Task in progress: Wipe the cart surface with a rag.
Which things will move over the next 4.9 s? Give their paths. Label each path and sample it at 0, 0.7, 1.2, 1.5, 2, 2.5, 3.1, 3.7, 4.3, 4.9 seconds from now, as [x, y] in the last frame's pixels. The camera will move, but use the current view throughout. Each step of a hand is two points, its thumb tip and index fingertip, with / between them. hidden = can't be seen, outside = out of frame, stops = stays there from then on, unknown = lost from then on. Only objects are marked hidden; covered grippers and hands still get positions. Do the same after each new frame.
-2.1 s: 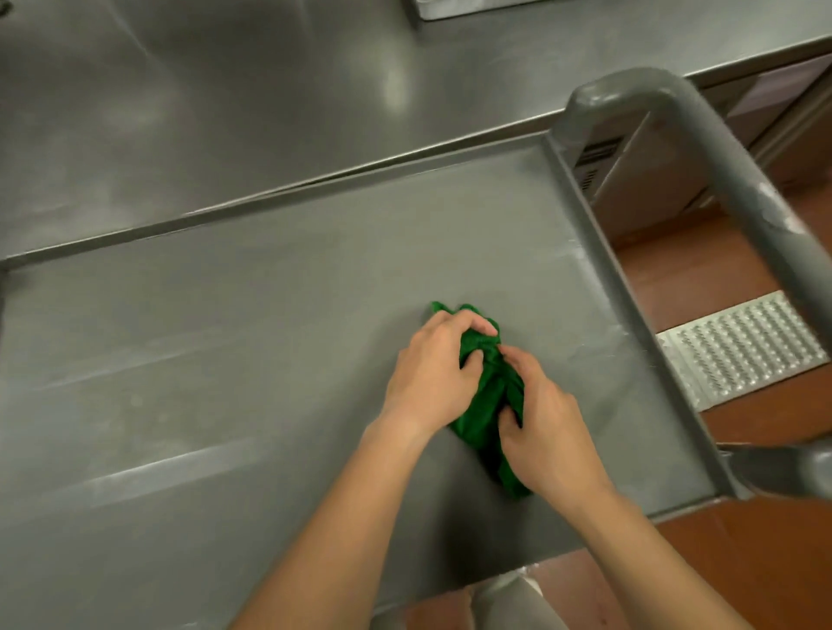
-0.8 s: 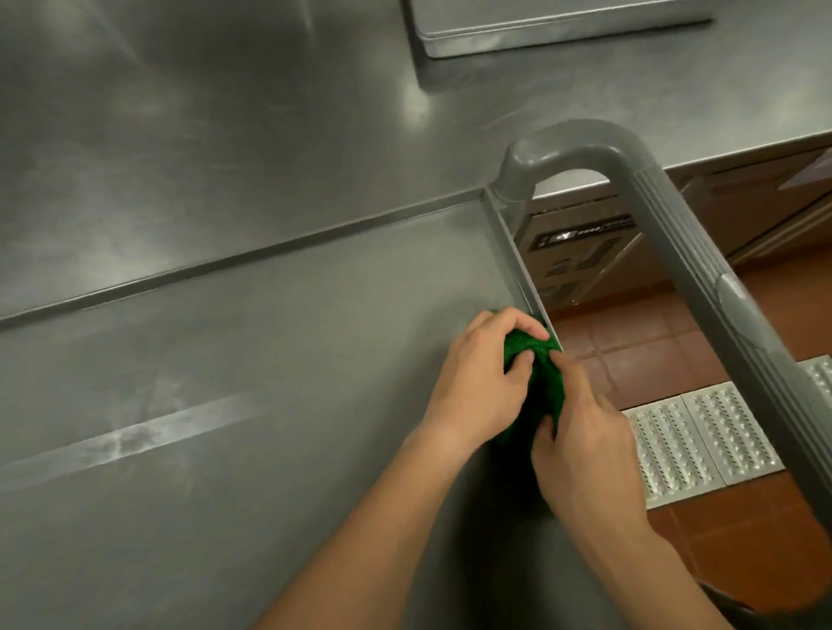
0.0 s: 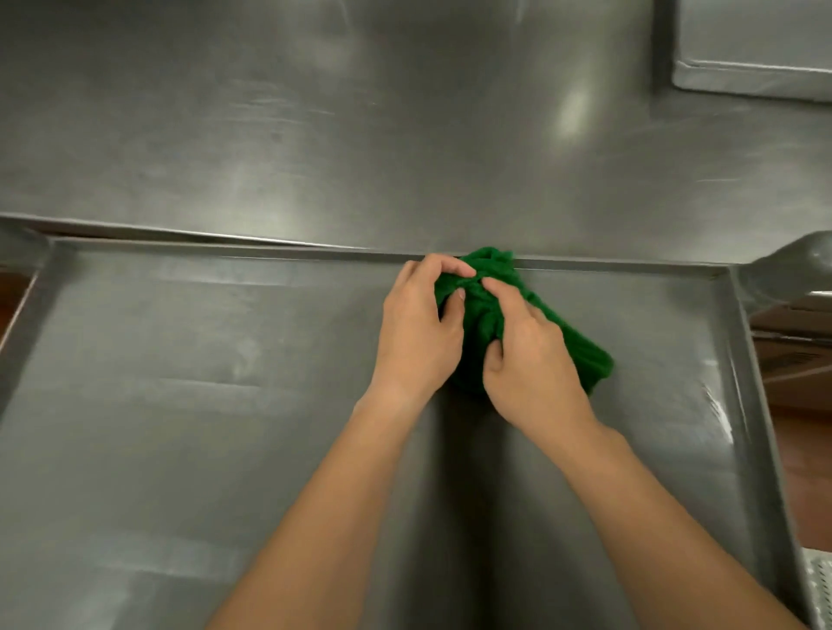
green rag: [501, 318] [21, 422] [3, 492] hidden hidden outside outside outside outside hidden
left hand: [447, 295]/[464, 275] outside outside unknown
right hand: [505, 347]/[489, 278] [41, 439]/outside [65, 477]/[38, 411] unknown

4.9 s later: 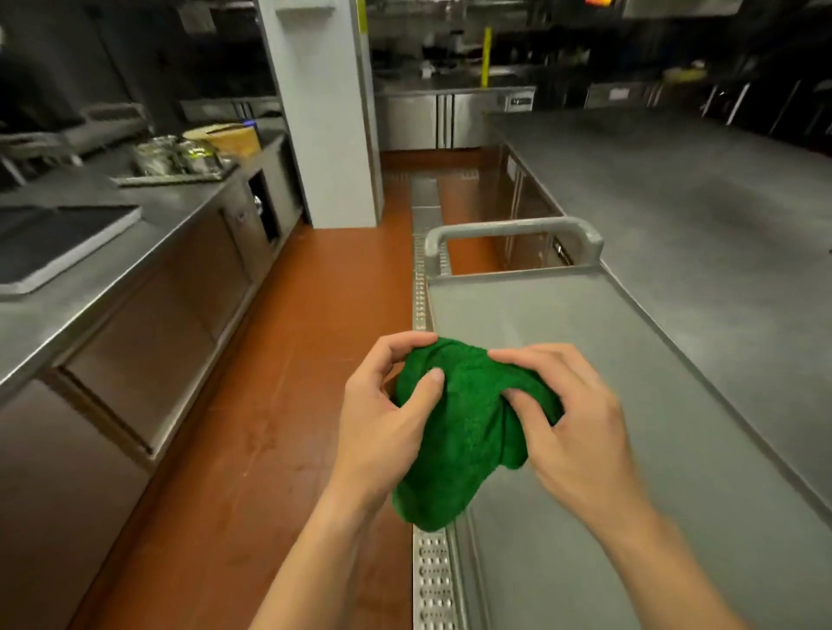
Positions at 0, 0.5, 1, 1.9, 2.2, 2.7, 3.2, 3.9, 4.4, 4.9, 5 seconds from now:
green rag: [464, 418] [326, 277] [380, 213] [481, 232] [528, 230] [597, 234] [621, 218] [480, 143] [346, 167] [219, 304] [139, 424]
left hand: [436, 371]/[439, 344] [311, 243]/[314, 230] [374, 191]/[378, 182] [501, 221]/[507, 218] [548, 219]/[555, 216] [627, 230]/[629, 223] [646, 206]/[649, 201] [508, 115]/[499, 99] [376, 126]/[364, 107] [258, 224]/[216, 193] [132, 367]/[34, 342]
right hand: [512, 389]/[492, 355] [365, 273]/[346, 242] [405, 218]/[398, 198] [497, 234]/[502, 223] [542, 232]/[548, 224] [607, 236]/[616, 231] [622, 227]/[630, 215] [485, 142]/[491, 122] [338, 155]/[345, 133] [107, 312]/[122, 257] outside

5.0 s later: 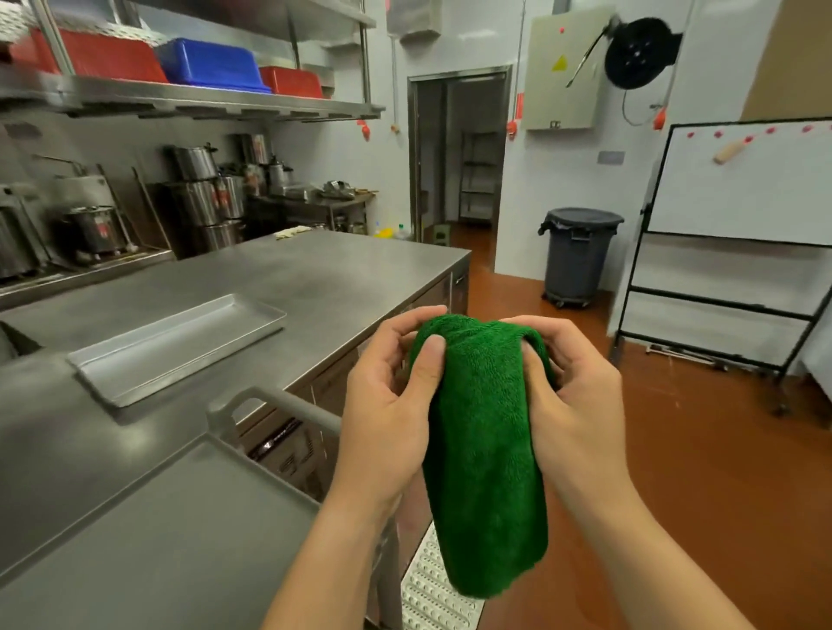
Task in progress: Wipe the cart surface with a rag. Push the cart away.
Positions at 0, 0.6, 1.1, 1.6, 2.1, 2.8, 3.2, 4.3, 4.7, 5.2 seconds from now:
green rag: [484, 442] [477, 266] [404, 228] [348, 246] [322, 286] hidden hidden hidden hidden hidden
gray utility cart: [175, 552] [175, 552] [175, 552] [175, 552] [175, 552] [175, 552] [175, 552] [206, 548] outside hidden
left hand: [440, 338]/[451, 313] [460, 249]/[454, 224] [392, 216]/[392, 208] [336, 241]/[334, 237] [313, 283]/[301, 281] [292, 203]/[278, 194] [305, 274]/[296, 268] [320, 484]/[341, 531] [357, 629]/outside outside
right hand: [512, 341]/[498, 329] [473, 230]/[469, 227] [404, 207]/[398, 203] [342, 233]/[339, 233] [319, 277]/[316, 274] [285, 199]/[268, 198] [289, 253]/[275, 252] [326, 467]/[281, 495] outside outside

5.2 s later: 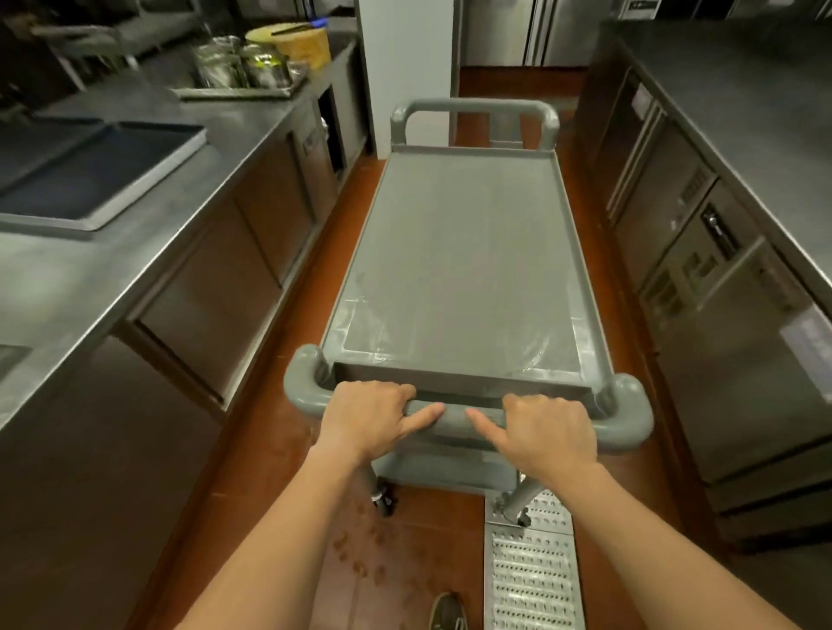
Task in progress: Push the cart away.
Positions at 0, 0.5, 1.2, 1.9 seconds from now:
gray utility cart: [468, 253] [374, 164] [309, 107] [280, 96]
left hand: [444, 406]/[400, 407] [348, 267]/[319, 278] [285, 174]/[279, 195] [259, 161]/[247, 183]
right hand: [466, 414]/[511, 414] [361, 266]/[406, 284] [306, 173]/[335, 195] [280, 161]/[304, 180]

